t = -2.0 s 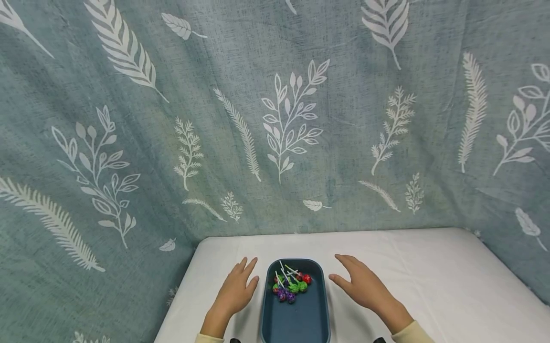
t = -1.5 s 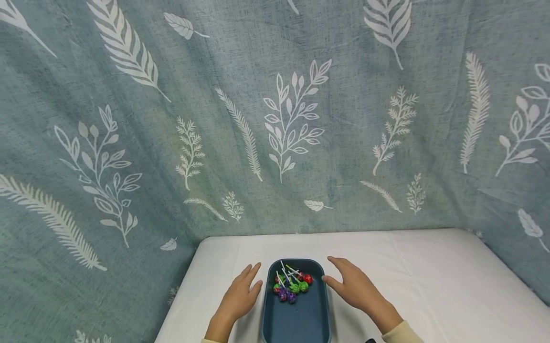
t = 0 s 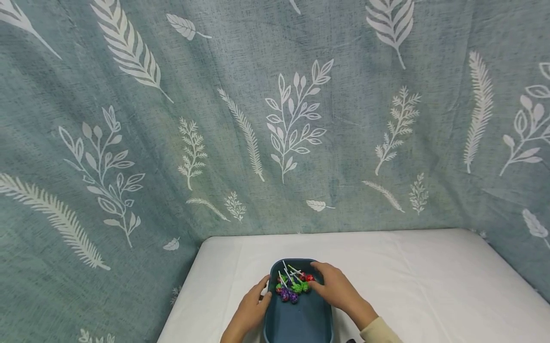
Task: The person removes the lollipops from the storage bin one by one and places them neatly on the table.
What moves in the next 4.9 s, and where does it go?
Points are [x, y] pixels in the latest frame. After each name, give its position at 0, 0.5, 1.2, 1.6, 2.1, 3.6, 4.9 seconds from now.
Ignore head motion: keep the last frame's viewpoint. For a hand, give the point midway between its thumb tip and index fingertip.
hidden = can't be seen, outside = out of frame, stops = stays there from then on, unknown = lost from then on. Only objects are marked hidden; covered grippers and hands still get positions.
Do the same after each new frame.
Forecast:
green lollipop: [304, 285] [304, 285] [304, 285] [304, 285] [304, 285] [299, 284] [313, 278]

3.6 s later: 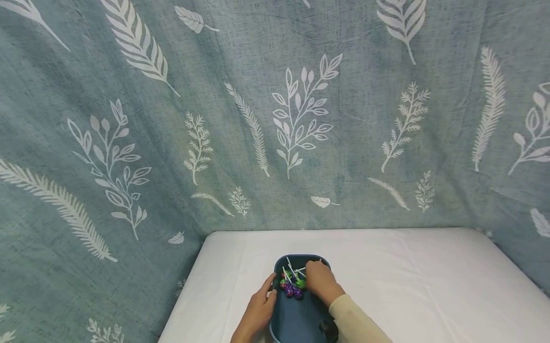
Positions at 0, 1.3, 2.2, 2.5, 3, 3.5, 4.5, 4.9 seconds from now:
green lollipop: [303, 280] [318, 274] [335, 270] [348, 271] [361, 273] [360, 282] stops
right hand: [314, 274] [321, 272] [340, 266] [350, 266] [364, 269] [365, 277] [361, 268] [354, 263]

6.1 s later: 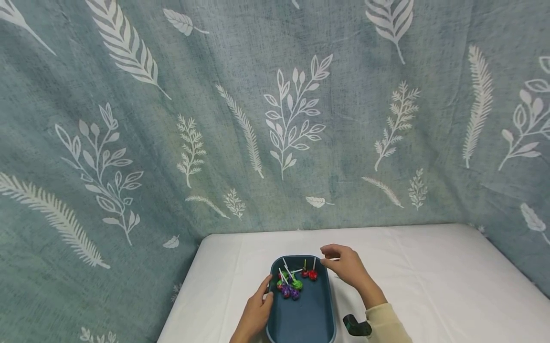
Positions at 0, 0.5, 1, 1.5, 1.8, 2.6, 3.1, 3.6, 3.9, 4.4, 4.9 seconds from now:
green lollipop: [297, 284] [297, 284] [297, 284] [297, 284] [297, 284] [295, 282] [295, 280] [296, 278] [296, 277] [296, 273] [303, 270]

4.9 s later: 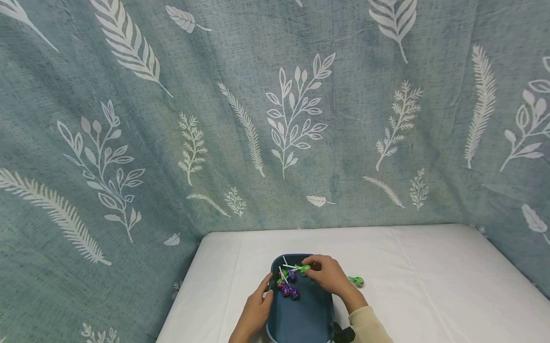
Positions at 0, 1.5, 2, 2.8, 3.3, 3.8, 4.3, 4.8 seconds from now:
green lollipop: [303, 269] [342, 275] [358, 282] [359, 290] stops
right hand: [310, 265] [346, 270] [363, 276] [366, 285] [366, 284] [368, 283] [368, 275] [355, 269]

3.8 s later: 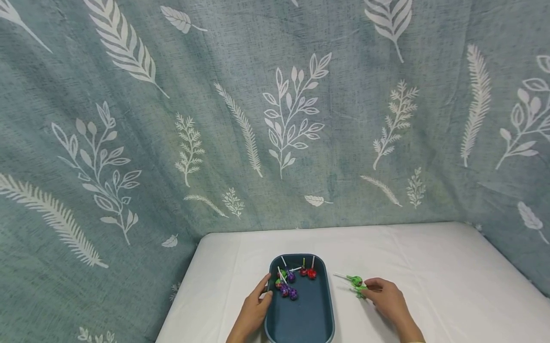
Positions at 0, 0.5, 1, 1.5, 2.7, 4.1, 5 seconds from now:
right hand: [366, 282] [366, 274] [353, 268] [337, 262] [309, 260] [297, 281] [298, 287]

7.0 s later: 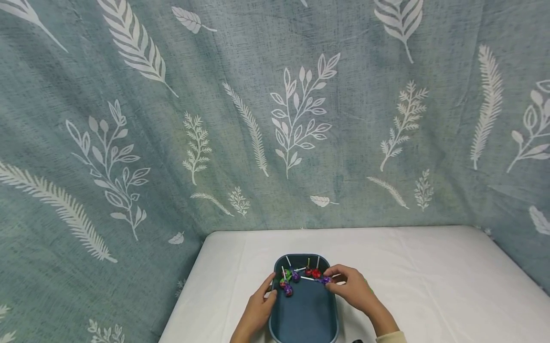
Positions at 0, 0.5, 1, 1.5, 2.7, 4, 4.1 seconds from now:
purple lollipop: [324, 280] [344, 285] [363, 295] [369, 304] [367, 302] hidden hidden
right hand: [329, 276] [347, 279] [367, 290] [372, 299] [372, 296] [333, 264] [331, 264]

